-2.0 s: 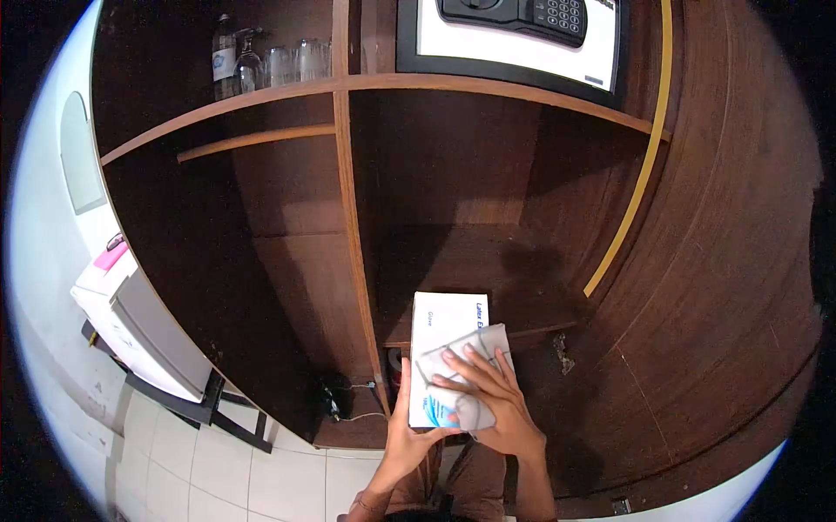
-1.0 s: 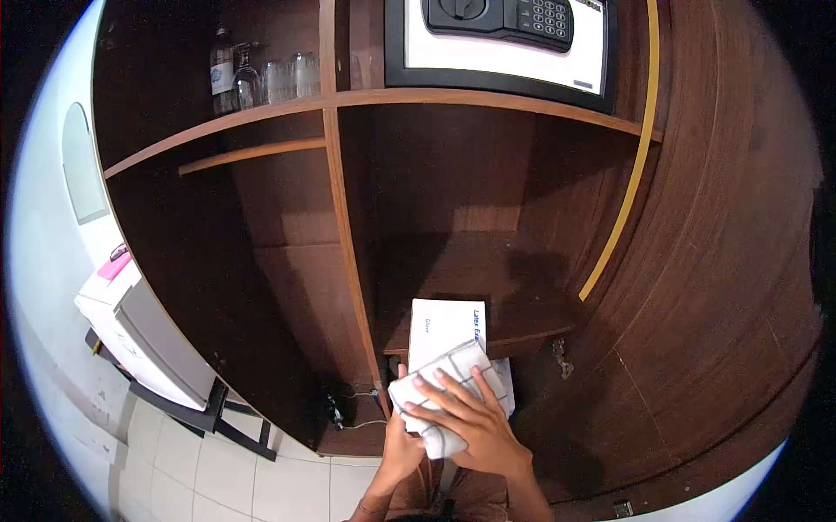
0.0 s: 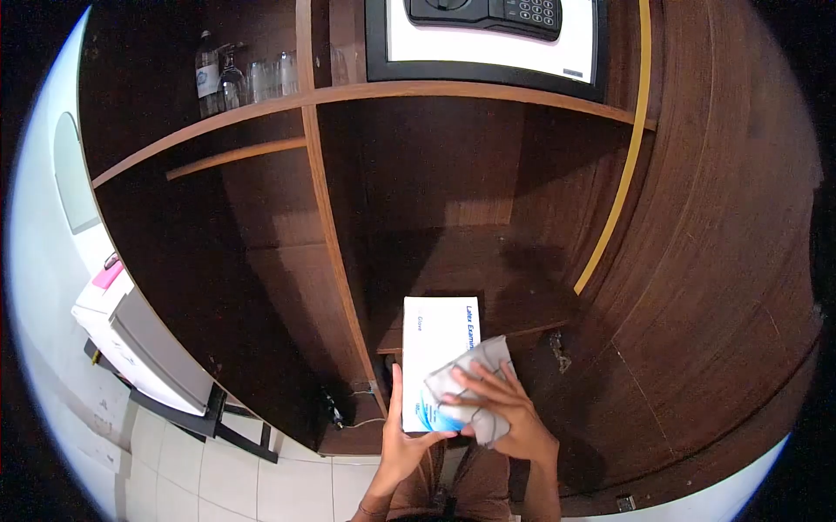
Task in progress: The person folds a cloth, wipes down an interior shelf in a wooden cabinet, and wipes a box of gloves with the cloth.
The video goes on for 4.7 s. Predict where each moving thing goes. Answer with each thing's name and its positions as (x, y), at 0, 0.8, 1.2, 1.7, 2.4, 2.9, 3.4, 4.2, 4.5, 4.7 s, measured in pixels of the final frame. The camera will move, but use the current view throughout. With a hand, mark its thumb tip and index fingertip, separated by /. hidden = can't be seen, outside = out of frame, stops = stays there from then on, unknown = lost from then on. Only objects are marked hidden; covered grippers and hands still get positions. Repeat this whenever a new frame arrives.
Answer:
white and blue latex glove box: (440, 363) (441, 361) (440, 360) (440, 353) (437, 338) (435, 336) (437, 335) (437, 336) (436, 334) (433, 330)
white checked cloth: (473, 388) (469, 363) (448, 397) (454, 369) (455, 307) (451, 322) (452, 297) (472, 313) (458, 344) (464, 353)
left hand: (457, 430)/(392, 366) (458, 431)/(390, 366) (448, 425)/(392, 368) (451, 420)/(396, 361) (462, 402)/(424, 331) (461, 401)/(429, 345) (462, 396)/(429, 343) (460, 402)/(429, 346) (452, 393)/(420, 342) (449, 381)/(420, 336)
right hand: (455, 439)/(441, 407) (458, 408)/(444, 378) (435, 449)/(415, 416) (437, 413)/(424, 369) (447, 321)/(447, 279) (443, 354)/(433, 314) (448, 304)/(448, 268) (489, 326)/(468, 285) (435, 385)/(441, 325) (425, 388)/(436, 329)

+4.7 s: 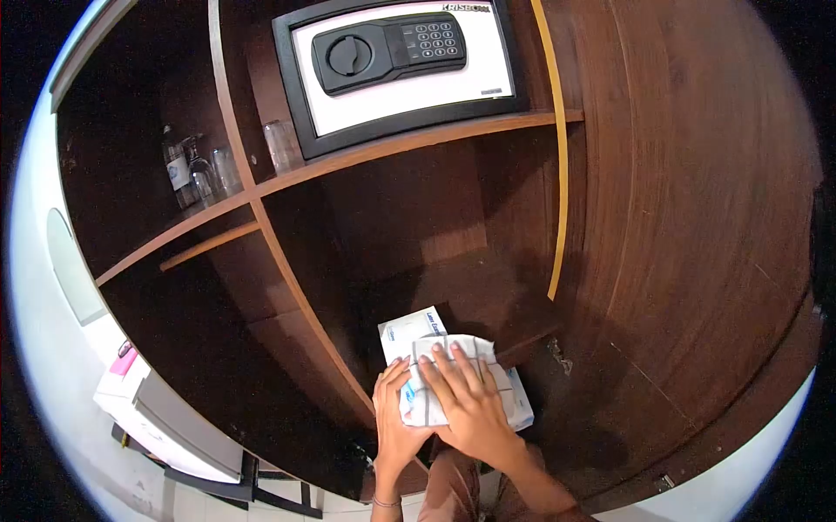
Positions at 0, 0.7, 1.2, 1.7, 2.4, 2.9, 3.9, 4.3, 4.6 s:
white checked cloth: (453, 380) (465, 380) (464, 380) (470, 369) (476, 367) (477, 384) (471, 394) (471, 403) (457, 403)
left hand: (448, 408)/(411, 372) (442, 420)/(418, 360) (439, 422)/(417, 358) (440, 415)/(421, 353) (445, 417)/(421, 352) (432, 411)/(421, 351) stops
right hand: (425, 419)/(421, 364) (435, 420)/(434, 370) (438, 420)/(435, 372) (449, 408)/(440, 359) (449, 406)/(451, 355) (452, 423)/(462, 376) (447, 430)/(458, 383) (450, 441)/(456, 397) (435, 444)/(432, 400)

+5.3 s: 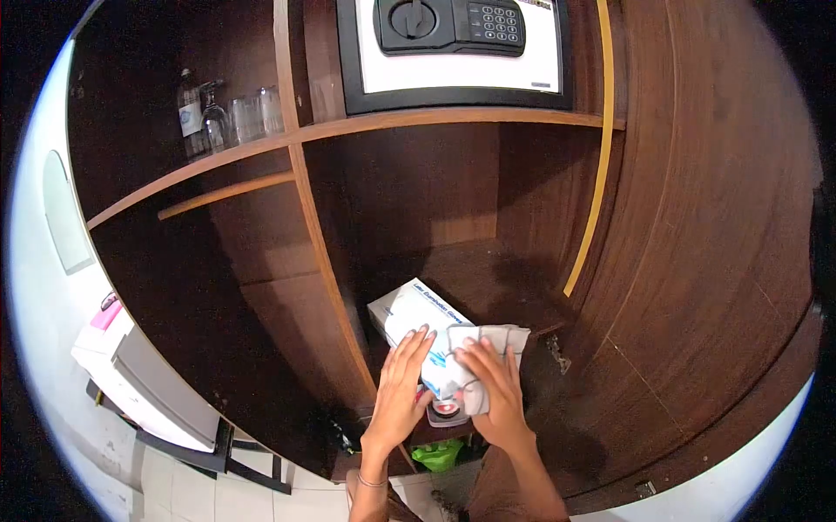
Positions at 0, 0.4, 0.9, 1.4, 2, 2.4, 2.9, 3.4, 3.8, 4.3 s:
white and blue latex glove box: (428, 335) (429, 335) (430, 334) (427, 333) (430, 332) (430, 333) (431, 334) (434, 336) (439, 339) (446, 341)
white checked cloth: (486, 363) (467, 380) (490, 362) (492, 348) (451, 401) (453, 403) (466, 393) (468, 389) (480, 388) (500, 374)
right hand: (463, 392)/(460, 352) (448, 413)/(441, 369) (466, 393)/(468, 349) (461, 377)/(471, 338) (420, 434)/(452, 387) (425, 428)/(464, 381) (442, 416)/(476, 369) (443, 415)/(482, 366) (434, 417)/(478, 375) (482, 396)/(509, 354)

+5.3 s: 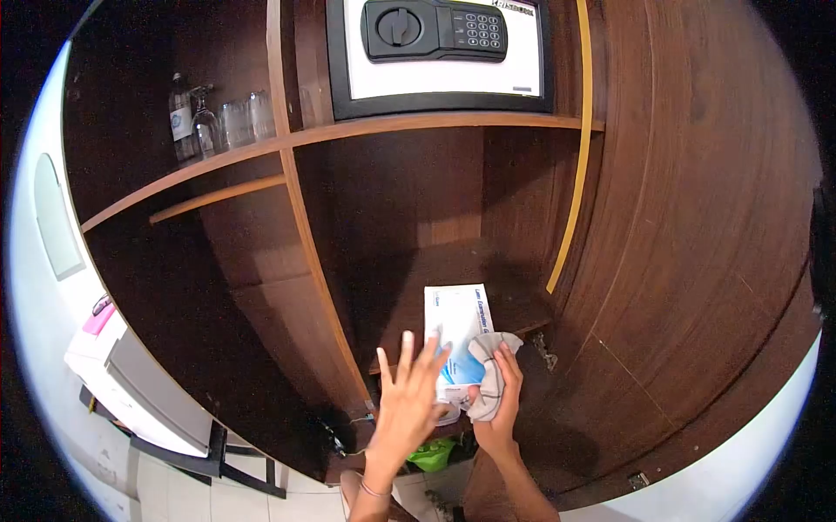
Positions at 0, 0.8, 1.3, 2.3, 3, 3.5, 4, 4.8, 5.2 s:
white checked cloth: (491, 372) (494, 380) (474, 370) (453, 379) (488, 359) (499, 344) (523, 324) (543, 334) (534, 340)
left hand: (442, 403)/(452, 350) (445, 378)/(440, 344) (433, 372)/(410, 329) (429, 371)/(413, 339) (430, 376)/(418, 343) (425, 375)/(408, 342) (435, 375)/(411, 344) (444, 366)/(420, 321) (439, 359)/(423, 313)
right hand: (470, 386)/(497, 353) (483, 392)/(499, 358) (448, 407)/(449, 365) (440, 415)/(432, 367) (458, 399)/(462, 346) (468, 368)/(473, 320) (505, 337)/(519, 305) (532, 346)/(540, 312) (522, 353)/(530, 320)

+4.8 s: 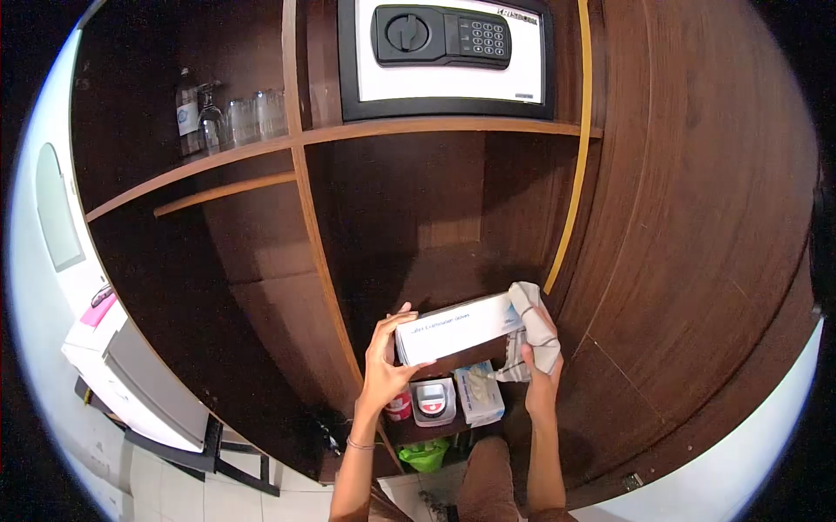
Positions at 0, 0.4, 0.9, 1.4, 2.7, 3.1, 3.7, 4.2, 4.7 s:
white and blue latex glove box: (460, 329) (459, 325) (451, 327) (446, 325) (446, 329) (445, 331) (445, 330) (426, 328) (426, 329)
white checked cloth: (532, 331) (523, 337) (513, 351) (498, 354) (495, 373) (516, 350) (481, 364) (461, 369) (468, 377)
left hand: (435, 362)/(412, 317) (430, 354)/(414, 308) (436, 346)/(443, 304) (432, 345)/(442, 309) (430, 349)/(443, 312) (442, 353)/(436, 316) (435, 352)/(427, 312) (436, 356)/(444, 329) (435, 358)/(445, 332)
right hand: (520, 343)/(530, 310) (511, 350)/(520, 318) (501, 366)/(509, 333) (466, 376)/(474, 338) (476, 396)/(476, 363) (502, 376)/(517, 339) (447, 404)/(460, 363) (444, 401)/(445, 368) (448, 402)/(456, 366)

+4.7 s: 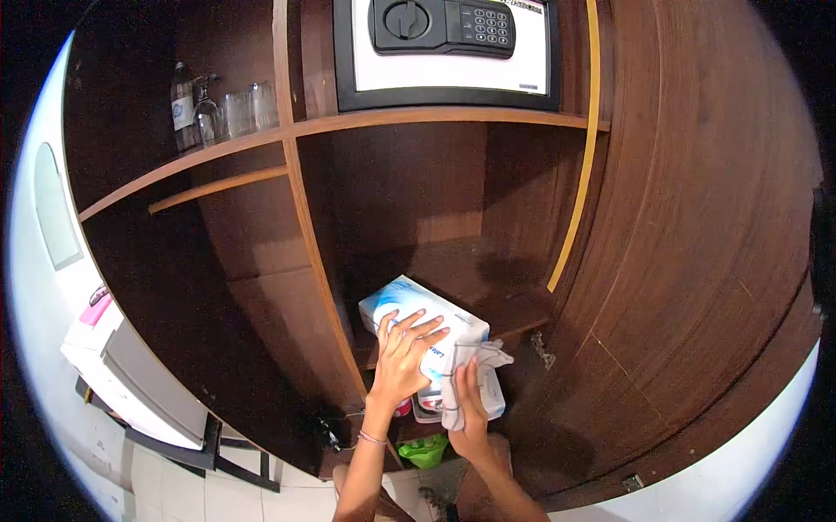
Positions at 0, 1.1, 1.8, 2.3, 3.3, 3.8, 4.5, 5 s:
white checked cloth: (469, 377) (468, 383) (468, 380) (483, 354) (462, 381) (462, 384) (473, 353) (470, 357)
right hand: (448, 402)/(456, 365) (447, 398)/(473, 362) (448, 397)/(471, 360) (459, 373)/(483, 336) (441, 405)/(457, 365) (441, 410)/(452, 372) (461, 382)/(453, 342) (455, 383)/(450, 345)

